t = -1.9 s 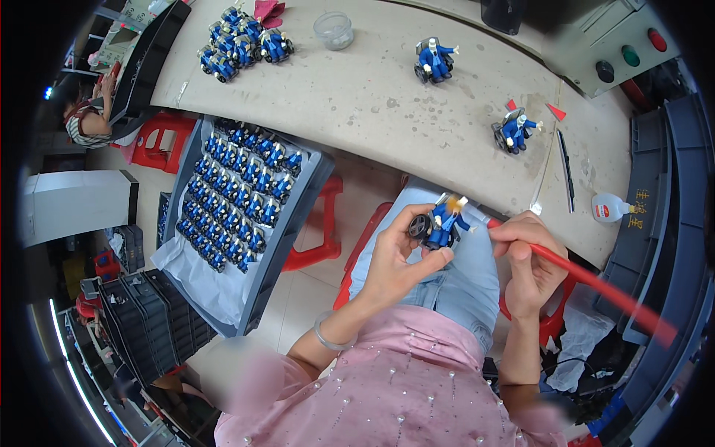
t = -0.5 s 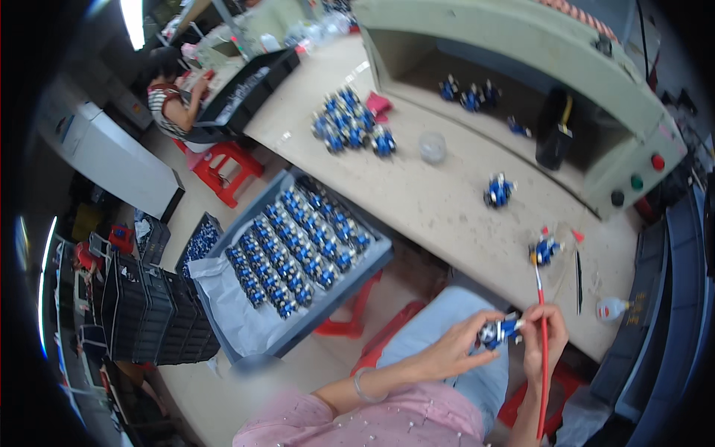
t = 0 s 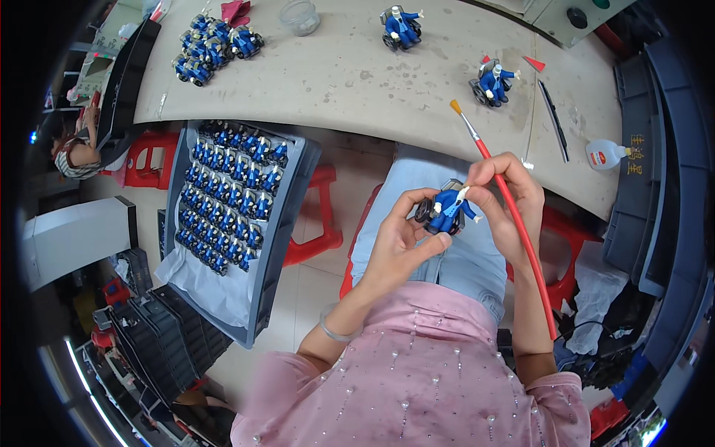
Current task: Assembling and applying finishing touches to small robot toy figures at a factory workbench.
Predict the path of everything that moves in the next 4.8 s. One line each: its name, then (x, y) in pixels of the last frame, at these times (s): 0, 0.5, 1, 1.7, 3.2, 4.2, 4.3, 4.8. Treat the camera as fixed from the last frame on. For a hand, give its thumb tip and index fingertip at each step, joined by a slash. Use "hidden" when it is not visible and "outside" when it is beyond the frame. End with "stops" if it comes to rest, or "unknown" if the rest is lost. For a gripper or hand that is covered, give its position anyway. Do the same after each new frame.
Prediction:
red-handled paintbrush: (516, 212) (518, 210) (520, 210) (520, 205) (499, 183) (512, 201) (495, 210) (423, 196)
blue wheelchair toy figure: (447, 210) (450, 210) (450, 214) (445, 211) (444, 216) (443, 196) (420, 184) (209, 270)
left hand: (449, 238)/(438, 193) (446, 233)/(442, 201) (451, 243)/(439, 201) (455, 244)/(433, 203) (430, 237)/(421, 213) (409, 223)/(394, 179) (420, 231)/(383, 171) (239, 265)/(212, 258)
right hand: (467, 190)/(477, 181) (467, 187)/(476, 181) (469, 191)/(477, 185) (465, 188)/(473, 177) (454, 191)/(473, 175) (460, 178)/(477, 171) (439, 171)/(454, 165) (373, 173)/(373, 167)

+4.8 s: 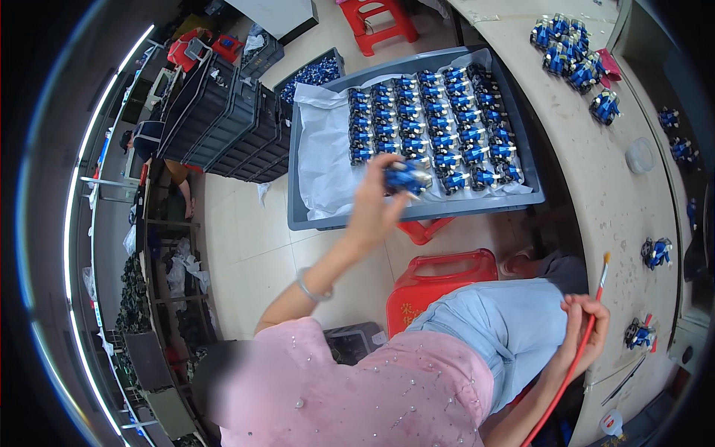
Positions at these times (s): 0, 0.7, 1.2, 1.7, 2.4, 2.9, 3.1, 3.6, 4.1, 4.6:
red-handled paintbrush: (580, 352) (601, 376) (601, 378) (602, 385) (603, 394) outside outside (605, 443) (603, 399) (596, 406)
blue wheelchair toy figure: (407, 179) (361, 171) (361, 172) (363, 172) (369, 174) stops
blue wheelchair toy figure: (639, 334) (639, 334) (639, 334) (639, 334) (639, 334) (639, 334) (639, 334) (630, 343) (608, 356) (602, 363)
left hand: (407, 196)/(401, 163) (363, 181)/(351, 163) (364, 181)/(350, 165) (368, 181)/(348, 150) (365, 167)/(342, 146) (585, 316)/(623, 278) (619, 355)/(659, 323) (613, 365)/(646, 329) (588, 381)/(623, 336) (583, 390)/(617, 344)
right hand: (579, 308)/(583, 304) (602, 348)/(602, 348) (602, 349)/(603, 348) unknown

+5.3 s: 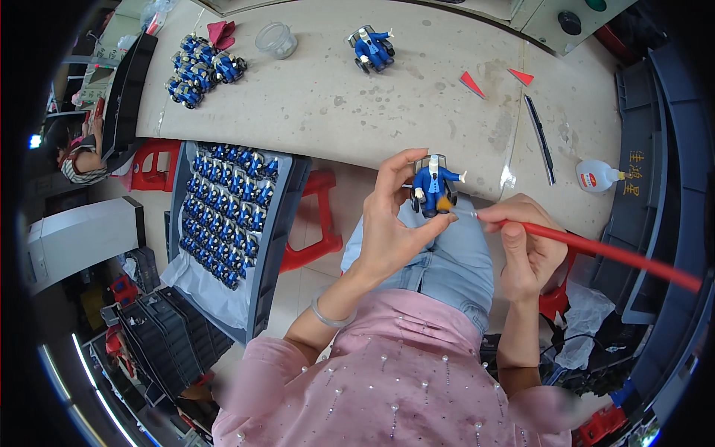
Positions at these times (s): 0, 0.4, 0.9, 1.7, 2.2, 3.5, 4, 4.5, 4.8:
red-handled paintbrush: (570, 238) (571, 239) (578, 233) (522, 210) (523, 212) (513, 213) (508, 212) (503, 210) (507, 205)
blue wheelchair toy figure: (435, 186) (434, 189) (429, 200) (445, 197) (444, 193) (434, 191) (429, 192) stops
left hand: (449, 217)/(422, 151) (448, 219)/(430, 155) (439, 225)/(436, 169) (452, 232)/(435, 165) (451, 228)/(427, 162) (439, 229)/(411, 162) (421, 214)/(406, 169) (408, 206)/(397, 178) (427, 218)/(381, 158)
right hand: (505, 228)/(491, 207) (493, 218)/(489, 210) (518, 194)/(509, 185) (476, 179)/(493, 179) (478, 178)/(490, 176) (470, 184)/(484, 180) (464, 187)/(477, 183) (460, 188)/(471, 184) (463, 183)/(474, 178)

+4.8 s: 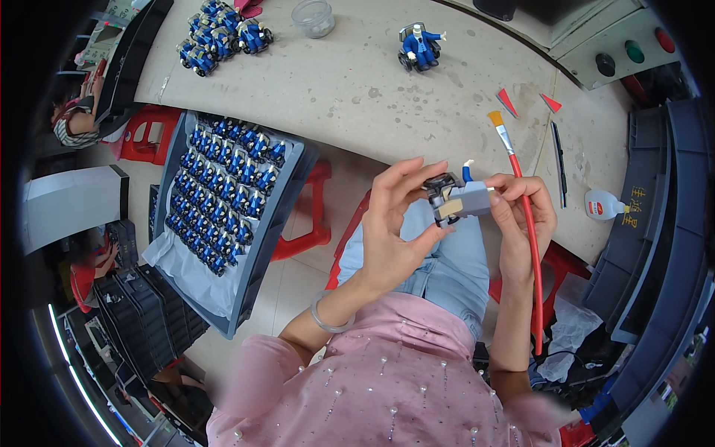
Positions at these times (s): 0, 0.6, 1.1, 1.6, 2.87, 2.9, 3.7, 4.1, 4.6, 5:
red-handled paintbrush: (531, 223) (503, 210) (500, 218) (506, 218) (504, 206) (513, 208) (592, 198) (583, 167) (576, 159) (574, 158)
blue wheelchair toy figure: (457, 198) (439, 198) (429, 188) (428, 196) (384, 190) (384, 190) (304, 207) (244, 234) (239, 238) (237, 238)
left hand: (451, 226)/(419, 161) (448, 240)/(390, 167) (430, 234)/(398, 157) (426, 223)/(424, 191) (399, 217)/(367, 170) (399, 217)/(368, 170) (317, 222)/(288, 191) (257, 244)/(230, 228) (251, 245)/(225, 231) (250, 245)/(221, 235)
right hand: (492, 197)/(504, 194) (460, 186)/(474, 181) (463, 175)/(465, 153) (467, 173)/(463, 168) (464, 160)/(456, 138) (471, 167)/(462, 139) (569, 189)/(542, 176) (582, 161)/(555, 147) (573, 152)/(544, 141) (574, 155)/(544, 144)

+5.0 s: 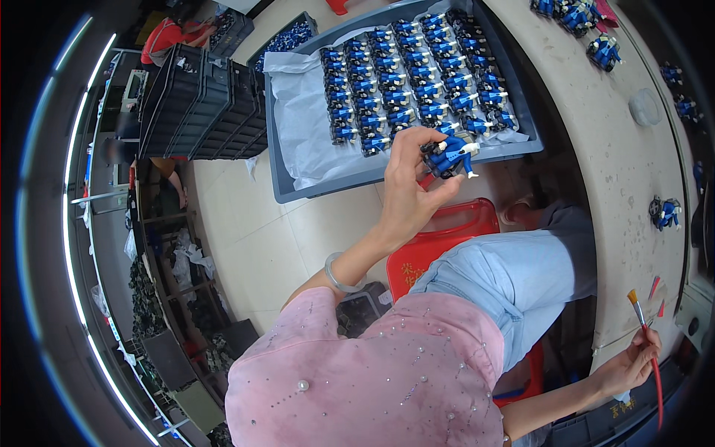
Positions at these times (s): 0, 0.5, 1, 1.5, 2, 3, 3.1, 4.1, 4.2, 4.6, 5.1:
red-handled paintbrush: (654, 355) (654, 349) (657, 341) (656, 340) (656, 339) (656, 357) (656, 370) (661, 276) stops
blue wheelchair toy figure: (449, 155) (338, 159) (347, 153) (348, 153) (348, 153) (354, 156) (332, 154) (629, 314) (638, 303) (654, 263) (654, 271)
left hand: (454, 175)/(441, 137) (337, 168)/(336, 146) (347, 165)/(335, 145) (336, 138)/(323, 135) (320, 131)/(343, 131) (343, 152)/(341, 159) (321, 150)/(324, 160) (618, 328)/(627, 301) (628, 320)/(637, 288) (647, 293)/(658, 257) (641, 307)/(660, 263)
right hand: (656, 354)/(651, 333) (659, 346)/(655, 323) (660, 336)/(652, 318) (659, 334)/(652, 315) (658, 333)/(650, 315) (657, 346)/(653, 327) (654, 346)/(649, 332) unknown

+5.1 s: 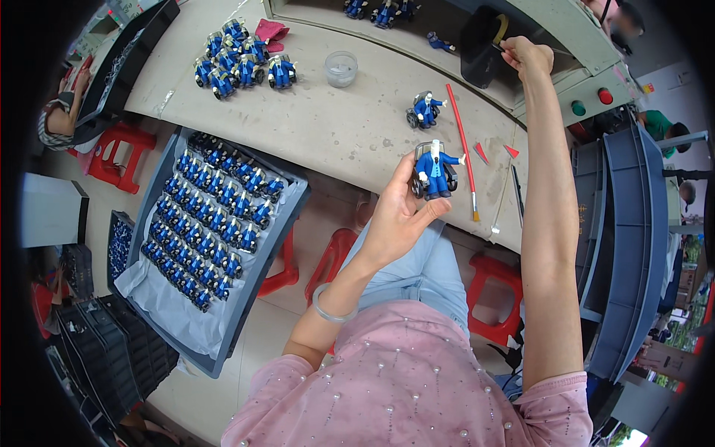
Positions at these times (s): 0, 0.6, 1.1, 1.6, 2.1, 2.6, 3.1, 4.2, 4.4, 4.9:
blue wheelchair toy figure: (433, 171) (442, 173) (463, 186) (484, 193) (491, 193) (492, 194) (498, 199) (496, 209) (497, 210) (507, 228)
small yellow tape piece: (499, 45) (499, 51) (514, 163) (513, 188) (524, 199) (510, 192) (505, 191) (503, 198) (506, 201) (520, 224)
left hand: (454, 202)/(439, 155) (457, 204)/(449, 158) (473, 219)/(460, 170) (487, 224)/(478, 173) (494, 221)/(486, 173) (493, 218)/(485, 172) (501, 225)/(489, 179) (495, 233)/(488, 189) (495, 235)/(489, 190) (496, 247)/(509, 204)
right hand: (504, 42)/(508, 46) (503, 59)/(509, 60) (517, 163)/(515, 145) (515, 197)/(513, 193) (523, 205)/(527, 191) (518, 200)/(513, 195) (516, 199)/(505, 197) (506, 205)/(506, 196) (508, 207)/(509, 196) (524, 213)/(519, 187)

